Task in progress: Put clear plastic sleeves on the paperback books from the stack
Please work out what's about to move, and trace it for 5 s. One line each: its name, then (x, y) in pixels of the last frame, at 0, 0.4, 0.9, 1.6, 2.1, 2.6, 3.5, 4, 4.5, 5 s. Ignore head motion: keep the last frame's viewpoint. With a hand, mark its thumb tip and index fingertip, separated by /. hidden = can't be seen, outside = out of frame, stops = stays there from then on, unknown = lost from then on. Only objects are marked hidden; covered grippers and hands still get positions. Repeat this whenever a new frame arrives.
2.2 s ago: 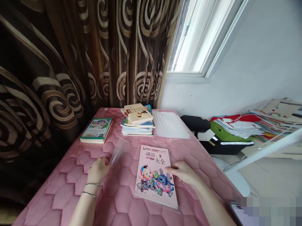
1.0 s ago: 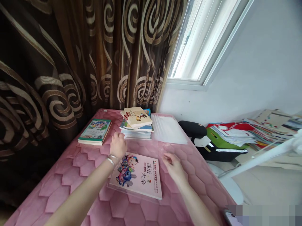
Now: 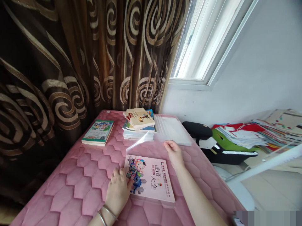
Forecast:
left hand: (129, 178)/(125, 172) (129, 179)/(125, 173) (127, 159)/(127, 156) (138, 199)/(143, 172) (136, 179)/(135, 168) (131, 158)/(130, 155) (133, 137)/(133, 139) (130, 142)/(129, 144) (129, 149)/(128, 147) (131, 152)/(126, 146)
right hand: (164, 143)/(164, 143) (165, 145)/(165, 145) (163, 139)/(163, 138) (156, 206)/(149, 181) (158, 178)/(153, 182) (136, 169)/(132, 159) (139, 170)/(133, 161) (139, 169)/(133, 160) (139, 169)/(133, 160) (152, 160)/(149, 153)

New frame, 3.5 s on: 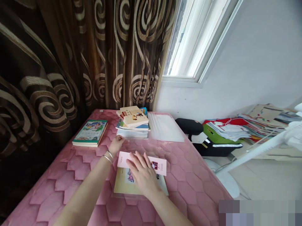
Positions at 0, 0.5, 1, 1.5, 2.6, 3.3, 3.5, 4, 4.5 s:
left hand: (126, 136)/(126, 138) (122, 141)/(121, 144) (121, 149)/(121, 147) (124, 152)/(119, 146) (124, 151)/(120, 144) (123, 151)/(118, 144) (123, 151)/(120, 145) (123, 152)/(120, 146) (123, 152)/(121, 148)
right hand: (132, 169)/(126, 161) (132, 169)/(126, 160) (133, 168)/(126, 159) (145, 159)/(142, 152) (156, 152)/(156, 149) (159, 152)/(157, 155) (158, 153)/(157, 156) stops

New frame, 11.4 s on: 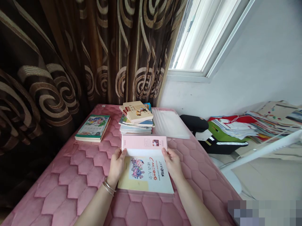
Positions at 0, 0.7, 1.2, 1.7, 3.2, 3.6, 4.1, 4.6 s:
left hand: (126, 149)/(127, 151) (126, 149)/(127, 152) (125, 150)/(127, 151) (126, 149)/(127, 151) (126, 148)/(127, 150) (123, 149)/(119, 145) (150, 206)/(152, 182) (144, 191)/(150, 180)
right hand: (163, 150)/(161, 155) (162, 150)/(160, 151) (162, 150)/(161, 154) (162, 150)/(161, 152) (162, 149)/(161, 153) (163, 148)/(160, 151) (163, 148)/(159, 149) (163, 147)/(159, 149)

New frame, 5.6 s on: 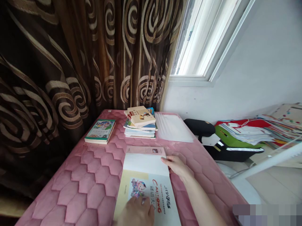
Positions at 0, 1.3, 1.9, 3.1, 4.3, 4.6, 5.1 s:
left hand: (148, 212)/(151, 206) (146, 165)/(145, 153) (132, 160)/(131, 150) (145, 158)/(145, 148) (147, 157)/(144, 145) stops
right hand: (160, 158)/(162, 163) (150, 161)/(149, 152) (147, 165)/(151, 154) (140, 154)/(144, 147) (149, 154)/(156, 147) (143, 153)/(147, 145) (151, 154)/(155, 147)

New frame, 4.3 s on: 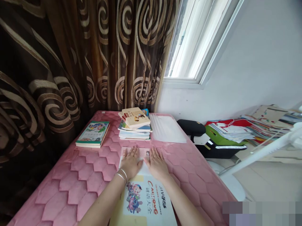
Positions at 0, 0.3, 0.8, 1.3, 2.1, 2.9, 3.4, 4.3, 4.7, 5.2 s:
left hand: (142, 160)/(139, 148) (140, 161)/(139, 149) (142, 160)/(139, 148) (128, 155)/(125, 146) (142, 159)/(139, 148) (125, 158)/(123, 148) (138, 169)/(135, 157) (138, 170)/(135, 160) stops
right hand: (145, 157)/(151, 149) (139, 156)/(142, 148) (146, 156)/(150, 149) (148, 157)/(152, 150) (143, 157)/(144, 148) (148, 156)/(151, 149) (147, 157)/(150, 150) (121, 148)/(126, 147) (121, 160)/(126, 147) (120, 148)/(126, 147)

